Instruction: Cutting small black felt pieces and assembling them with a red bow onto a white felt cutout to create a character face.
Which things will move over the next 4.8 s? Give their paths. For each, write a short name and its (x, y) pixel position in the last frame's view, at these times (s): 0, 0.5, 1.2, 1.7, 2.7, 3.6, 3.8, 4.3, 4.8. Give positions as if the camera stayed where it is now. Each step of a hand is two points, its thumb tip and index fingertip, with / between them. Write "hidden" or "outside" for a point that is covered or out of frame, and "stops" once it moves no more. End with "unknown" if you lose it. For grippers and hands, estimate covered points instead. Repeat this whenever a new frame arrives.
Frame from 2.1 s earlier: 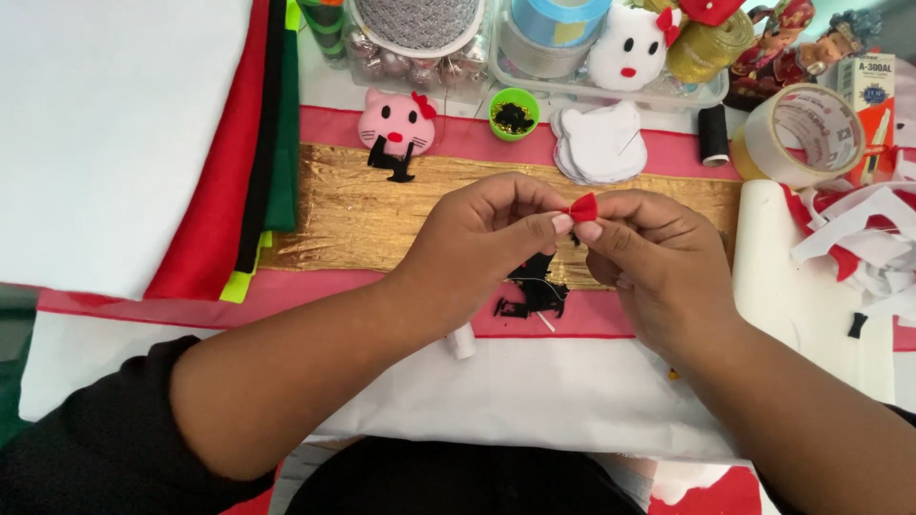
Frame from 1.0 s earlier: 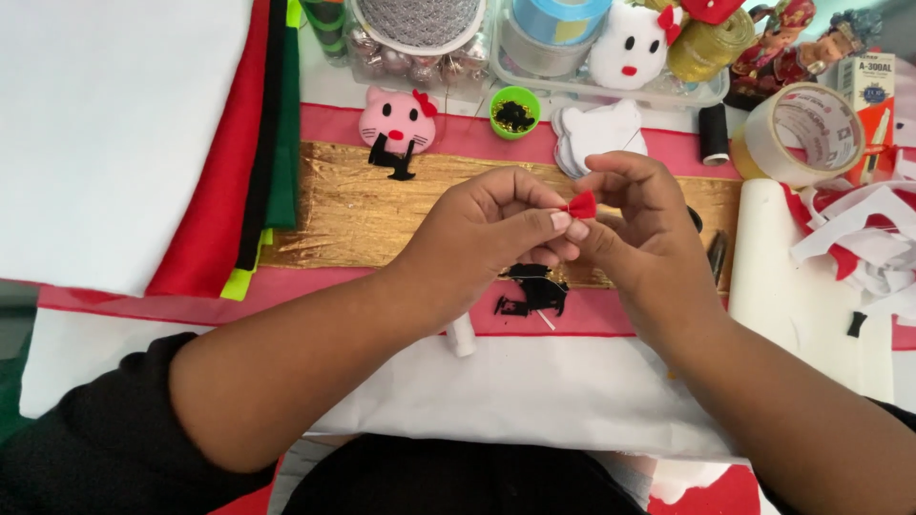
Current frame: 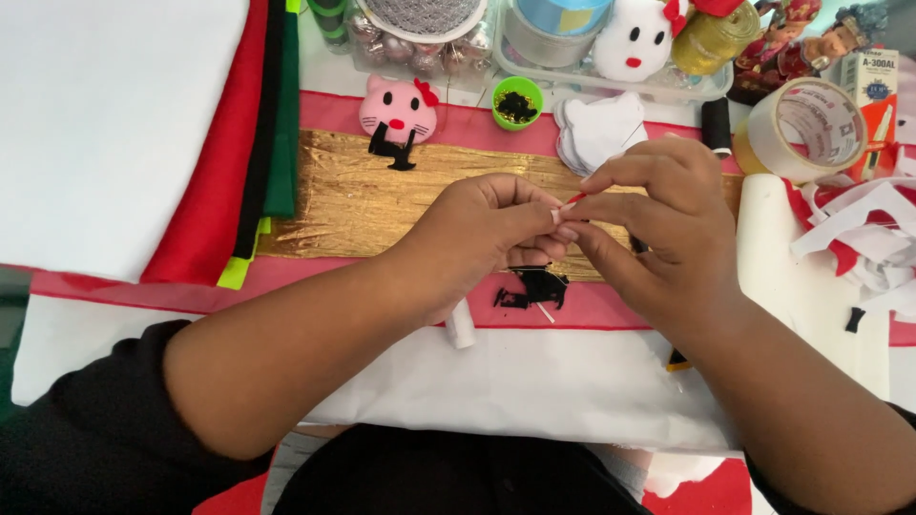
small red felt bow: (574, 200) (574, 204) (564, 189) (564, 192) (564, 240) (579, 258) (579, 261) (564, 194) (562, 191)
thin white thread: (532, 267) (590, 190) (564, 213) (567, 213) hidden hidden hidden (586, 212) (569, 220)
left hand: (559, 210)/(556, 217) (561, 215)/(555, 217) (551, 199)/(545, 202) (548, 201)/(547, 207) (540, 239)/(536, 253) (555, 249)/(549, 256) (554, 251)/(557, 260) (547, 205)/(545, 198) (542, 195)/(547, 190)
right hand: (569, 216)/(571, 215) (639, 182)/(613, 178) (571, 221)/(575, 221) (582, 215)/(580, 215) (598, 218)/(599, 229) (604, 215)/(602, 230) (603, 217)/(603, 232) (606, 224)/(609, 233) (574, 244)/(587, 254)

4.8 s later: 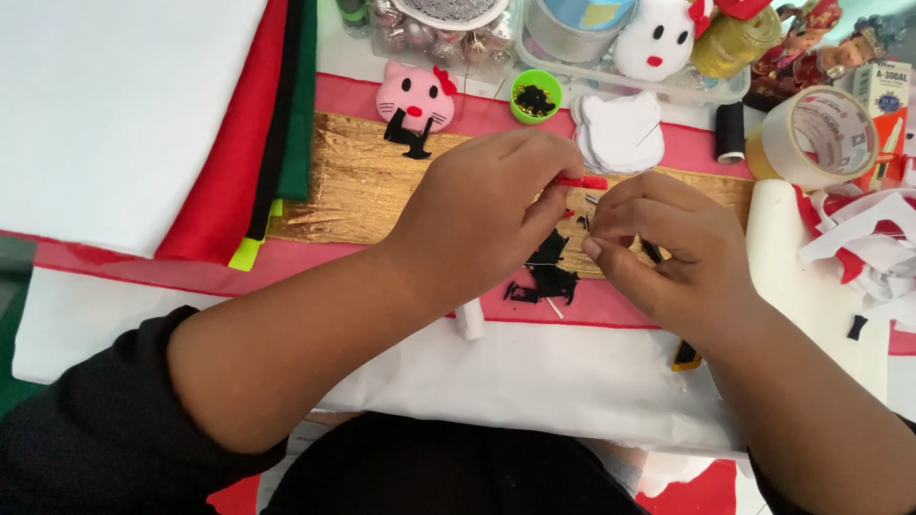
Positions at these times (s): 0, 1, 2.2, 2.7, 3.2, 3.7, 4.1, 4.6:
small red felt bow: (582, 182) (600, 185) (584, 210) (586, 218) (578, 216) (552, 219) (549, 220) (564, 223)
thin white thread: (587, 212) (592, 214) (581, 208) (587, 206) (593, 204) (575, 218) (566, 230) (561, 237)
left hand: (562, 186)/(567, 181) (574, 194)/(574, 197) (553, 198)/(584, 168) (560, 225)/(584, 189) (552, 179)/(582, 192) (533, 197)/(552, 176) (534, 202)/(547, 175) (550, 207)/(555, 184)
right hand: (589, 236)/(602, 247) (598, 242)/(603, 250) (634, 195)/(640, 203) (636, 197)/(639, 207) (651, 191)/(653, 195) (596, 223)/(593, 197) (580, 233)/(581, 221) (588, 224)/(589, 228)

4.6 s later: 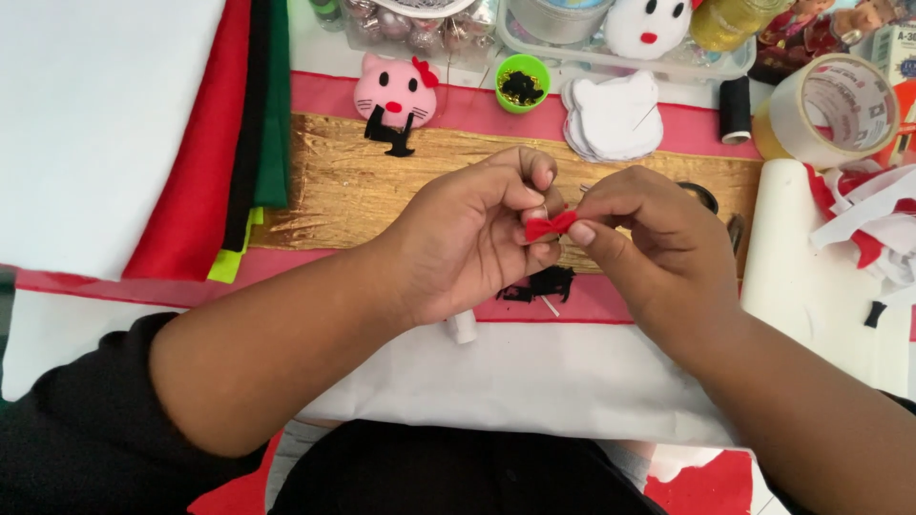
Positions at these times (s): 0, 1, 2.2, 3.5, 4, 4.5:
small red felt bow: (550, 225) (571, 191) (598, 223) (626, 200) (634, 196) (649, 223)
thin white thread: (547, 239) (540, 251) hidden (589, 198) (616, 228) (613, 216)
left hand: (534, 208)/(538, 184) (562, 188)/(556, 199) (572, 199)/(548, 227) (562, 185)/(565, 199) (582, 227)/(569, 251) (622, 302)/(601, 286)
right hand: (576, 224)/(578, 228) (584, 209)/(579, 196) (657, 211)/(655, 225) (689, 182)/(683, 198) (690, 175)/(682, 185) (703, 190)/(708, 215)

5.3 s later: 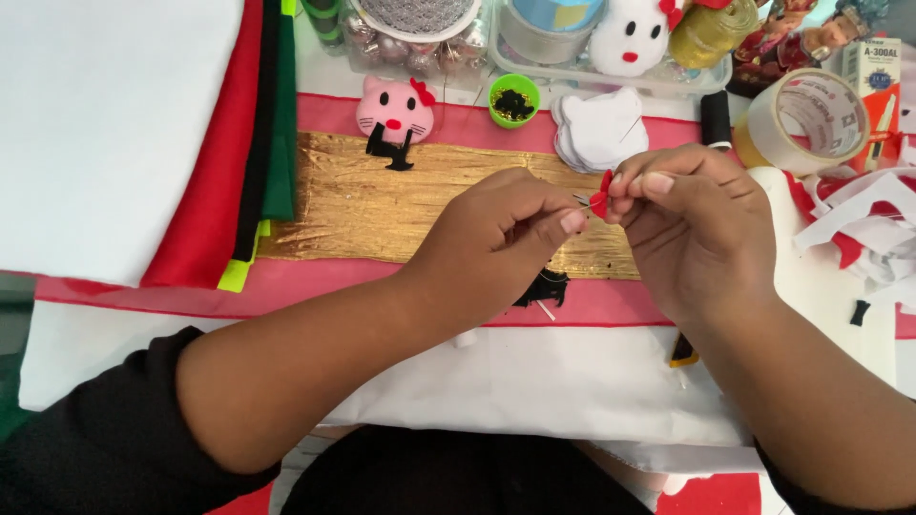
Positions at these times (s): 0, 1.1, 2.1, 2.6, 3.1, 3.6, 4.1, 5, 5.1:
small red felt bow: (603, 196) (571, 227) (571, 224) (560, 218) (546, 221) (542, 266) (541, 270) stops
thin white thread: (593, 205) (529, 257) (539, 267) (530, 252) (530, 244) (547, 233) (569, 228) (528, 288) (528, 281)
left hand: (573, 218)/(581, 229) (545, 205)/(551, 230) (544, 214)/(530, 242) (521, 175)/(527, 197) (517, 170)/(520, 195) (544, 209)/(547, 232) (557, 193)/(577, 207) stops
right hand: (650, 185)/(643, 194) (625, 207)/(630, 222) (601, 221)/(595, 236) (605, 202)/(605, 212) (583, 216)/(586, 224) (577, 220)/(576, 231) (583, 220)/(582, 233) (574, 236)/(565, 236) (571, 233)/(569, 237)

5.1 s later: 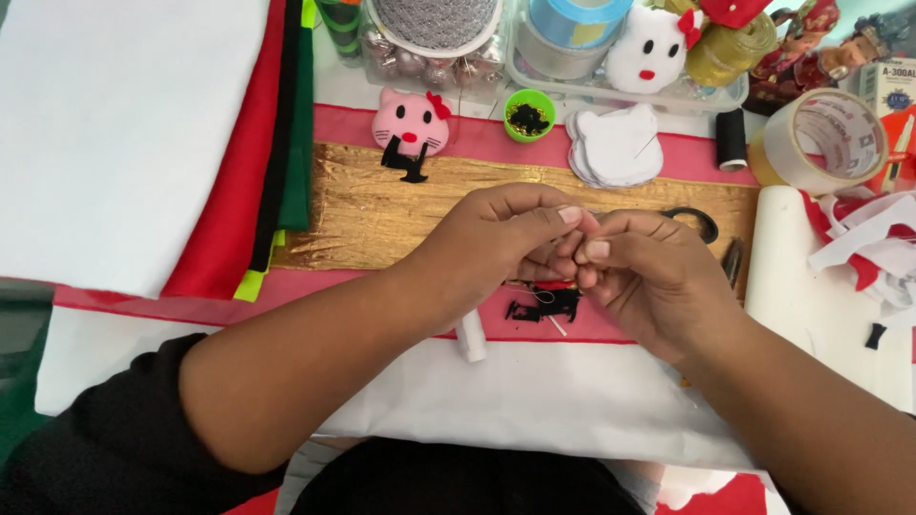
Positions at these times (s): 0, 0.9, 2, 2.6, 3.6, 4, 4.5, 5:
small red felt bow: (551, 285) (569, 238) (571, 231) (573, 203) (573, 242) (567, 247) (561, 274) (559, 289)
thin white thread: (544, 296) (546, 260) (543, 266) (540, 250) (544, 262) (580, 239) (584, 246) (585, 254)
left hand: (576, 217)/(596, 225) (552, 213)/(578, 191) (566, 210)/(563, 226) (540, 172)/(546, 178) (562, 201)/(562, 216) (558, 216)/(563, 236) (567, 241)/(567, 262) (563, 259)/(571, 274)
right hand: (588, 249)/(586, 253) (618, 228)/(616, 232) (628, 222)/(624, 229) (611, 218)/(617, 229) (621, 236)/(621, 246) (612, 242)/(610, 255) (603, 244)/(606, 254) (599, 239)/(608, 255)

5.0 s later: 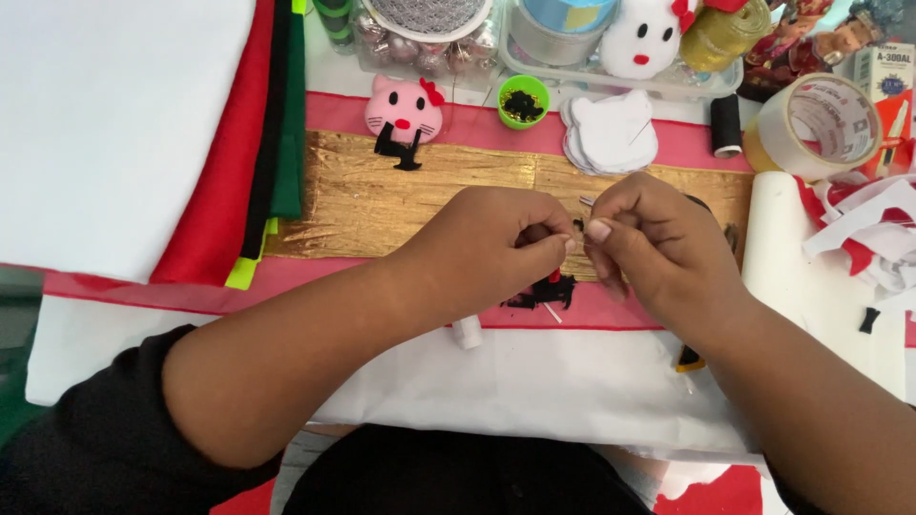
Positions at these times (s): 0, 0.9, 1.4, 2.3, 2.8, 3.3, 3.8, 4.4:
small red felt bow: (554, 275) (565, 242) (564, 234) (569, 235) (572, 235) (577, 226) (581, 219) (578, 242)
thin white thread: (580, 239) (575, 220) (537, 267) (537, 270) (544, 270) (567, 244) (593, 214) (602, 275)
left hand: (558, 244)/(566, 259) (557, 221)/(554, 237) (557, 213)/(558, 234) (559, 207)/(569, 227) (558, 212)/(578, 213) (569, 224)/(588, 198) (570, 223)/(587, 140) (555, 231)/(568, 220)
right hand: (593, 224)/(603, 239) (601, 224)/(615, 212) (584, 228)/(579, 210) (577, 226)/(579, 211) (584, 215)/(585, 206) (594, 219)/(600, 204) (615, 213)/(612, 219) (602, 223)/(593, 232)

